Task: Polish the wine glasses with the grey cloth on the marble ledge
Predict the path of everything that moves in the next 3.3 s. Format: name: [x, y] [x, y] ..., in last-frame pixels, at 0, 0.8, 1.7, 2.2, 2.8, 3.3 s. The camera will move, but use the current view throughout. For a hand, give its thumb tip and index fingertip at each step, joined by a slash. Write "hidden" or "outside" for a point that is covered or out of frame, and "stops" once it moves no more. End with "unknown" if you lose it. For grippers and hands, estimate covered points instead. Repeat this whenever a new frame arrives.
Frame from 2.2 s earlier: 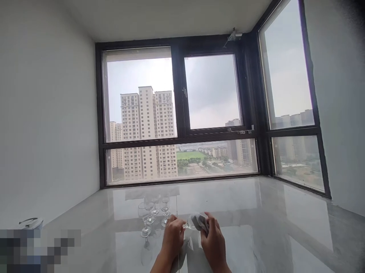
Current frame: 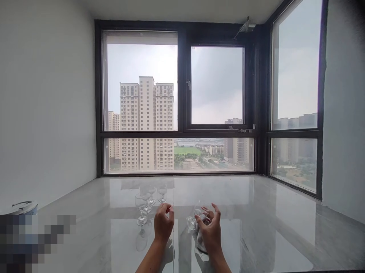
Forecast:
grey cloth: [201, 238] [201, 238] [201, 238] [201, 238] [185, 233] [182, 206]
clear wine glass: [197, 215] [193, 205] [209, 195] stops
clear wine glass: [163, 199] [163, 199] [163, 199] [163, 201] [168, 211] [172, 218]
left hand: [170, 209]/[173, 212] [167, 213]/[169, 210] [165, 212]/[165, 210] [167, 210]/[168, 209] [170, 213]/[175, 208] [178, 224]/[182, 223]
right hand: [198, 214]/[211, 205] [197, 201]/[208, 192] [208, 194]/[217, 188] [190, 225]/[195, 211] [197, 232]/[195, 212] [195, 205]/[197, 193]

